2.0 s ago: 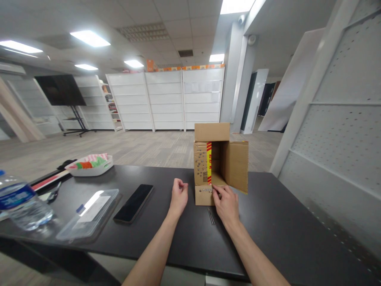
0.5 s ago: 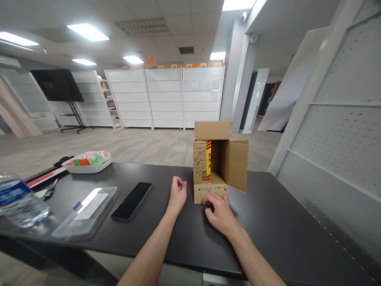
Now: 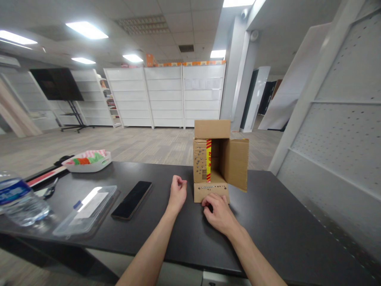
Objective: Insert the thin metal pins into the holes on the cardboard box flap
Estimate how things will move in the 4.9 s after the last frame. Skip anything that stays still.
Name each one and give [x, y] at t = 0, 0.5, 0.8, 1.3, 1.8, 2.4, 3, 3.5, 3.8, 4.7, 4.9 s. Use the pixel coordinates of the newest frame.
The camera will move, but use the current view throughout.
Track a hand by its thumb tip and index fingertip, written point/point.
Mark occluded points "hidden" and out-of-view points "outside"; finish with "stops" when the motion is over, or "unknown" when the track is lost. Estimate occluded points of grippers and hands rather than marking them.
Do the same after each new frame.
thin metal pin: hidden hidden hidden [202, 214] [205, 203] [215, 192] [221, 187] [221, 185] [221, 185] [215, 185] [215, 185]
right hand: [210, 208]/[205, 208] [211, 212]/[202, 209] [210, 213]/[202, 214] [209, 211]/[204, 214] [208, 202]/[206, 204] [215, 192]/[216, 193] [220, 188]/[222, 185] [223, 187]/[222, 187] [222, 187]/[222, 187] [219, 188]/[216, 187] [219, 187]/[215, 185]

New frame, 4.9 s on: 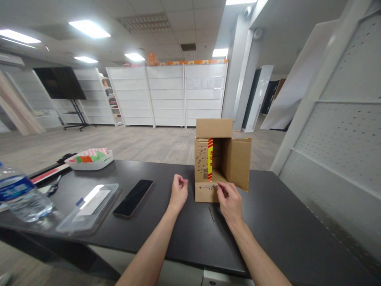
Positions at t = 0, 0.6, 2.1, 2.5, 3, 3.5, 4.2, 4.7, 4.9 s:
thin metal pin: [211, 214] [211, 214] [211, 214] [211, 208] [211, 201] [211, 195] [223, 185] stops
right hand: [220, 187]/[216, 185] [219, 187]/[215, 185] [219, 191]/[215, 190] [214, 210]/[205, 208] [209, 211]/[204, 215] [213, 196]/[213, 197] [224, 186]/[226, 185] stops

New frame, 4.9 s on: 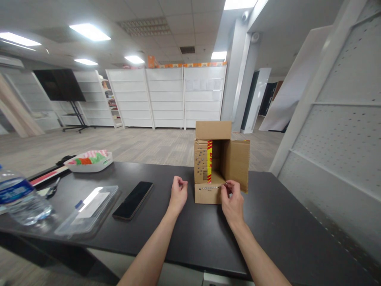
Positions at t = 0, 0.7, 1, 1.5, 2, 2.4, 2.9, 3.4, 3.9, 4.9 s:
right hand: [224, 187]/[226, 184] [222, 187]/[222, 186] [221, 187]/[220, 187] [220, 188]/[219, 188] [220, 189]/[218, 188] [220, 189]/[218, 189] [221, 190]/[219, 192] [219, 191]/[216, 191] [209, 192]/[206, 189] [205, 190]/[205, 189]

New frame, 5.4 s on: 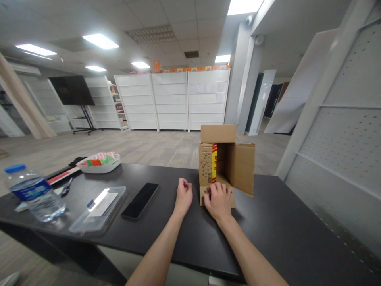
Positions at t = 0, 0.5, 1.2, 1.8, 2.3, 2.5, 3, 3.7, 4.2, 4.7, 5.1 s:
thin metal pin: [208, 189] [209, 188] [209, 189] [208, 189] [209, 189] [210, 189] [214, 187] [214, 189] [208, 206] [204, 215] [203, 215]
right hand: [210, 193]/[209, 192] [210, 193]/[209, 192] [210, 193]/[209, 193] [210, 192]/[209, 192] [210, 191]/[209, 192] [210, 191]/[209, 192] [217, 189]/[216, 188] [219, 188]/[218, 185] [211, 208]/[209, 209] [208, 220]/[206, 223] [209, 223]/[205, 227]

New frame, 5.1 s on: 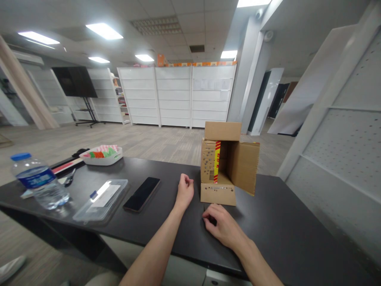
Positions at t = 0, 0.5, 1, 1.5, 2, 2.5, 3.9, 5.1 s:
right hand: [209, 219]/[205, 222] [209, 218]/[205, 221] [209, 217]/[206, 221] [211, 218]/[206, 221] [211, 218]/[207, 220] [213, 206]/[210, 208] [214, 189]/[212, 189] [216, 190]/[214, 190]

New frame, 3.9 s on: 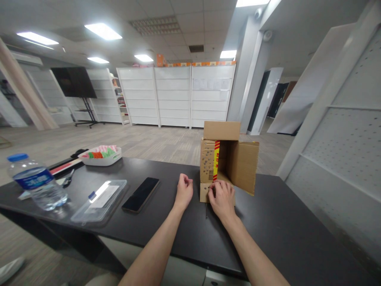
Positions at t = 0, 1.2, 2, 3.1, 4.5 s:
thin metal pin: hidden [212, 187] [209, 214] [209, 217] [208, 218]
right hand: [213, 189]/[212, 189] [216, 190]/[213, 190] [214, 215]/[209, 215] [212, 218]/[207, 217] [212, 217]/[209, 220]

